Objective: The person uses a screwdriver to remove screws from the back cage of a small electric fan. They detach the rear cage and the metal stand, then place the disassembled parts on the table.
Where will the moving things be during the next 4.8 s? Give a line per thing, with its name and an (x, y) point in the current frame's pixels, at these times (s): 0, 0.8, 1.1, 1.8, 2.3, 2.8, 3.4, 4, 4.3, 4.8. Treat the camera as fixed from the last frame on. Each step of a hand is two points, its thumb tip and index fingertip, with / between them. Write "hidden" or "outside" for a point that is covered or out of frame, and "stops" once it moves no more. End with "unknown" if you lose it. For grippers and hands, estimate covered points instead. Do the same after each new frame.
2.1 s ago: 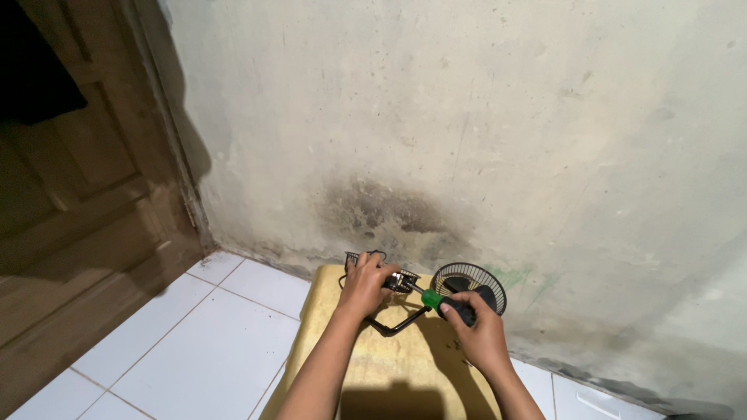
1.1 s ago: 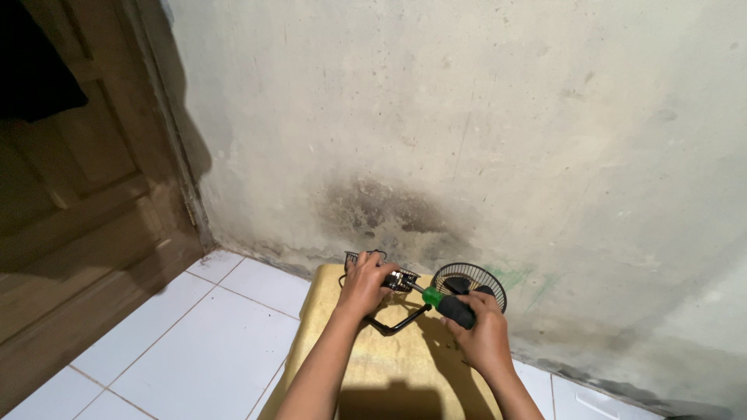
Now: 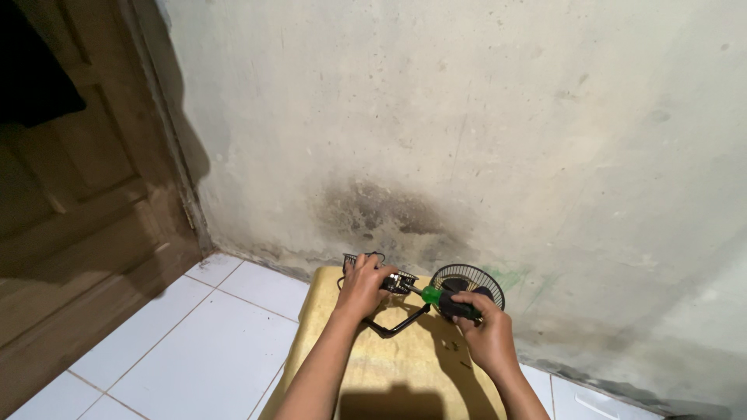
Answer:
right hand: (457, 319)/(456, 298) (442, 318)/(455, 296) (452, 316)/(448, 296) (440, 320)/(445, 297) (445, 305)/(462, 282) (442, 315)/(448, 296) (446, 315)/(451, 293) (443, 304)/(447, 294) (438, 313)/(462, 288) (436, 317)/(446, 299)

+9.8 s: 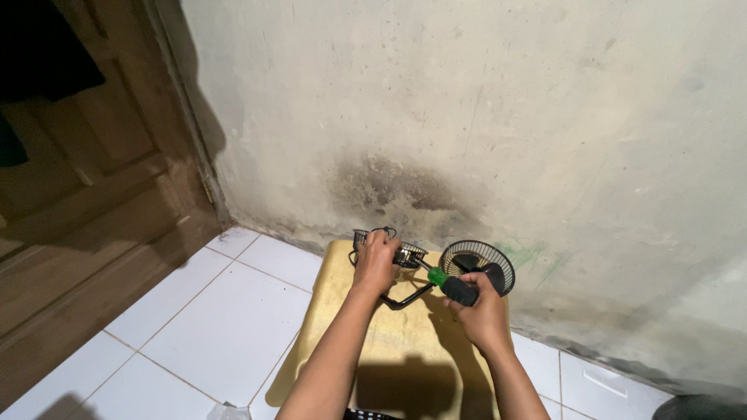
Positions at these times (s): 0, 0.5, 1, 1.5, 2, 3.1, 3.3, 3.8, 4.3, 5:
green and black screwdriver: (449, 285) (450, 286) (450, 287) (461, 283) (448, 264) (439, 260) (441, 262) (440, 261) (466, 262) (509, 321)
black bent metal fan stand: (398, 306) (398, 305) (397, 306) (398, 305) (397, 305) (397, 308) (398, 309) (398, 309) (401, 308) (414, 304)
small metal screw: hidden hidden hidden hidden hidden hidden hidden (421, 270) (446, 269) (479, 335)
right hand: (445, 301)/(461, 283) (448, 302)/(461, 296) (445, 293)/(460, 277) (455, 292)/(467, 275) (433, 272)/(438, 267) (421, 273)/(426, 266) (419, 272)/(431, 271) (422, 275)/(427, 269) (451, 273)/(458, 268) (493, 332)/(498, 330)

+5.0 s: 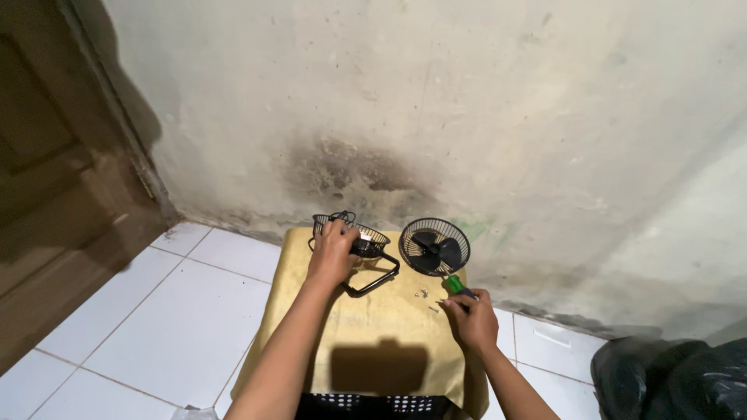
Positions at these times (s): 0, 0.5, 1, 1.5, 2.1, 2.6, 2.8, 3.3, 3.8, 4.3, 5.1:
green and black screwdriver: (461, 292) (452, 295) (441, 296) (403, 299) (360, 294) (336, 288) (341, 289) (353, 291) (365, 292) stops
black rear fan cage with motor and cord: (353, 237) (350, 237) (349, 238) (346, 247) (333, 261) (324, 258) (326, 258) (335, 260) (328, 262) (324, 260) (324, 254)
black bent metal fan stand: (369, 286) (368, 286) (364, 288) (343, 299) (318, 306) (317, 305) (320, 305) (303, 305) (291, 300) (287, 299) (362, 276)
left hand: (356, 262)/(358, 237) (353, 261)/(350, 237) (350, 263)/(350, 237) (335, 264)/(347, 250) (309, 281)/(319, 270) (298, 276)/(292, 227) (327, 262)/(295, 236) (307, 250)/(308, 226) (298, 244)/(305, 225) (291, 242)/(300, 224) (296, 231)/(291, 212)
right hand: (447, 303)/(451, 301) (440, 309)/(444, 306) (435, 312)/(439, 306) (416, 312)/(411, 306) (397, 310)/(393, 307) (385, 294)/(381, 287) (364, 268)/(368, 260) (368, 263)/(374, 251) (371, 256)/(369, 244) (366, 261)/(362, 251) (365, 262)/(361, 254)

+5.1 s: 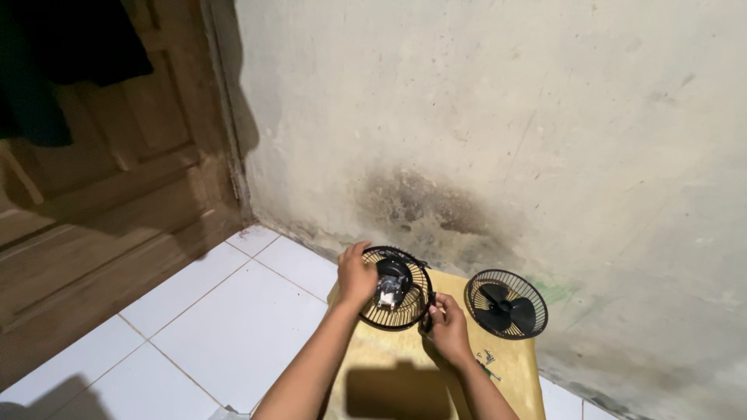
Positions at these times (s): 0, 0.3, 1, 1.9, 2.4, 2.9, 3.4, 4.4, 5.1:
black rear fan cage with motor and cord: (391, 288) (382, 287) (370, 261) (378, 262) (377, 263) (376, 269) (399, 280) (361, 256) (356, 260)
black bent metal fan stand: (426, 321) (423, 323) (424, 298) (414, 287) (419, 290) (415, 289) (369, 298) (420, 296) (420, 296)
small metal washer: hidden hidden hidden hidden (369, 360) (369, 360) (369, 360) (369, 360) (383, 354)
left hand: (370, 260)/(368, 240) (411, 259)/(394, 275) (387, 257)/(390, 269) (385, 260)/(392, 274) (389, 260)/(393, 274) (397, 264)/(401, 280) (433, 282)/(428, 295) (387, 251)/(385, 266) (382, 259)/(381, 272)
right hand: (431, 306)/(428, 297) (424, 307)/(421, 297) (391, 296)/(389, 287) (409, 292)/(406, 285) (416, 289)/(415, 283) (426, 296)/(425, 287) (444, 306)/(441, 296) (385, 354)/(380, 344) (390, 351)/(385, 351)

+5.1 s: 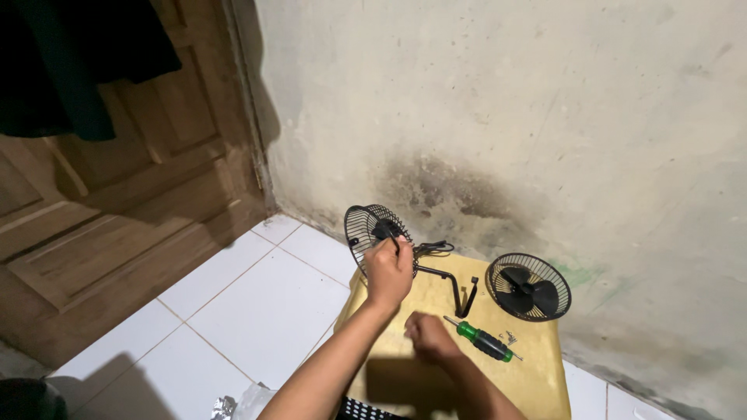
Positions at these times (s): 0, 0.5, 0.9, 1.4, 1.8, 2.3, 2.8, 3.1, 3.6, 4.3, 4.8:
black rear fan cage with motor and cord: (378, 240) (389, 241) (392, 245) (391, 244) (392, 245) (393, 245) (402, 246) (404, 244) (374, 216) (371, 215) (384, 223)
small metal washer: (407, 333) hidden hidden hidden hidden hidden hidden hidden hidden (492, 288) (491, 282)
left hand: (404, 239)/(404, 252) (404, 233)/(408, 246) (404, 234)/(414, 247) (404, 233)/(414, 246) (404, 232)/(411, 247) (408, 233)/(415, 248) (420, 237)/(425, 253) (423, 235)/(427, 249) (373, 200)/(387, 210) (380, 205)/(392, 214) (394, 211)/(405, 226)
right hand: (413, 331)/(408, 331) (469, 274)/(473, 272) (469, 276)/(472, 275) (469, 279)/(477, 271) (468, 280)/(472, 275) (468, 279)/(471, 273) (468, 279)/(470, 273) (468, 281)/(470, 275) (480, 271)/(483, 264) (500, 288)/(496, 283) (499, 284)/(493, 279)

